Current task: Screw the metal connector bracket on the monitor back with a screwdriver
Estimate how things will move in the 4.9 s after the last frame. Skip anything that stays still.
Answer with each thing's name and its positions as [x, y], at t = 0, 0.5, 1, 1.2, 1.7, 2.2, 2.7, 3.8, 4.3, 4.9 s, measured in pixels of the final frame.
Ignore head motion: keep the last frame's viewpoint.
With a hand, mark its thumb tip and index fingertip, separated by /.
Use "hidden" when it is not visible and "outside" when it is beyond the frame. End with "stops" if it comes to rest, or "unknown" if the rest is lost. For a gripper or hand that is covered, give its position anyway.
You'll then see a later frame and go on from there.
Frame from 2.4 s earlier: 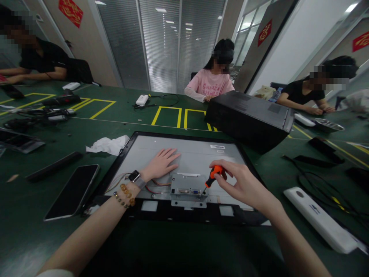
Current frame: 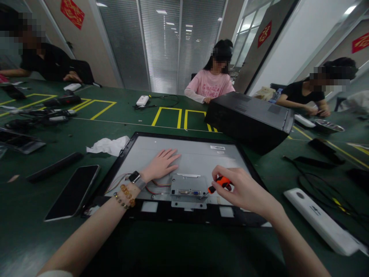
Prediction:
right hand: [213, 183]/[215, 184] [211, 183]/[215, 184] [216, 187]/[216, 185] [216, 188]/[216, 185] [214, 183]/[215, 184] [219, 190]/[216, 183] [214, 188]/[218, 184] [214, 185]/[213, 181] [221, 190]/[212, 183] [215, 184]/[215, 187]

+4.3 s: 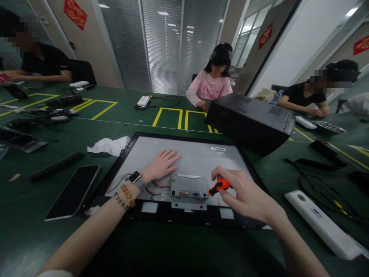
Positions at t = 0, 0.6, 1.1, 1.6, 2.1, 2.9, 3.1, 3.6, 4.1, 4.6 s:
orange and black screwdriver: [216, 189] [216, 189] [215, 190] [215, 187] [218, 186] [198, 189] [198, 189] [197, 190] stops
right hand: [221, 191]/[213, 184] [215, 185]/[215, 188] [221, 194]/[213, 187] [214, 190]/[211, 183] [219, 187]/[217, 184] [200, 188]/[199, 187] [200, 188]/[199, 187] [200, 190]/[199, 187] [201, 189]/[197, 187] [204, 193]/[198, 189]

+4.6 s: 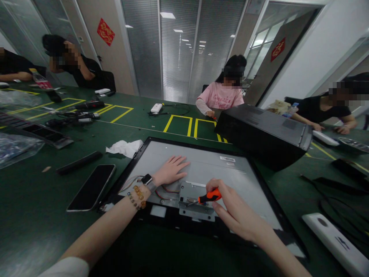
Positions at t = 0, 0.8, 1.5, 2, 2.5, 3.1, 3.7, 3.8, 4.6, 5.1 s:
right hand: [214, 201]/[208, 197] [216, 202]/[210, 199] [207, 197]/[208, 198] [213, 199]/[209, 197] [210, 196]/[209, 196] [209, 197]/[209, 198] [209, 197]/[209, 198] [208, 198]/[209, 199] [211, 198]/[208, 197] [212, 204]/[208, 202]

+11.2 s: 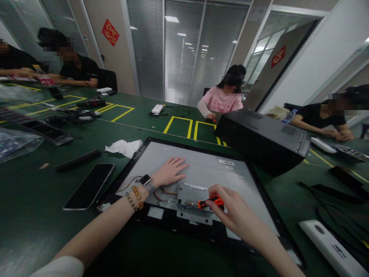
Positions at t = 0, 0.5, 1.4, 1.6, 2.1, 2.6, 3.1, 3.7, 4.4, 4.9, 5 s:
orange and black screwdriver: [206, 203] [206, 204] [206, 205] [206, 205] [206, 205] [228, 201] [224, 202] stops
right hand: [209, 201]/[210, 202] [209, 204]/[209, 204] [211, 203]/[208, 202] [213, 207]/[209, 203] [209, 206]/[208, 205] [233, 199]/[233, 200] [227, 202]/[226, 201] [226, 202]/[224, 200] [223, 200]/[223, 199] [231, 207]/[224, 201] [232, 207]/[224, 202]

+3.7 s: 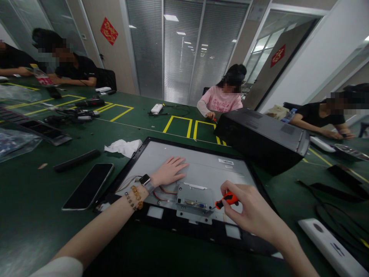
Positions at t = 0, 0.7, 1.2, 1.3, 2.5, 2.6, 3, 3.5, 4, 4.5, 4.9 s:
right hand: [225, 201]/[223, 199] [223, 200]/[223, 199] [231, 207]/[223, 200] [231, 206]/[224, 201] [229, 206]/[223, 204] [227, 205]/[223, 204] [221, 196]/[221, 197] [218, 197]/[219, 195] [228, 206]/[223, 202] [223, 199]/[222, 199] [216, 195]/[223, 194]

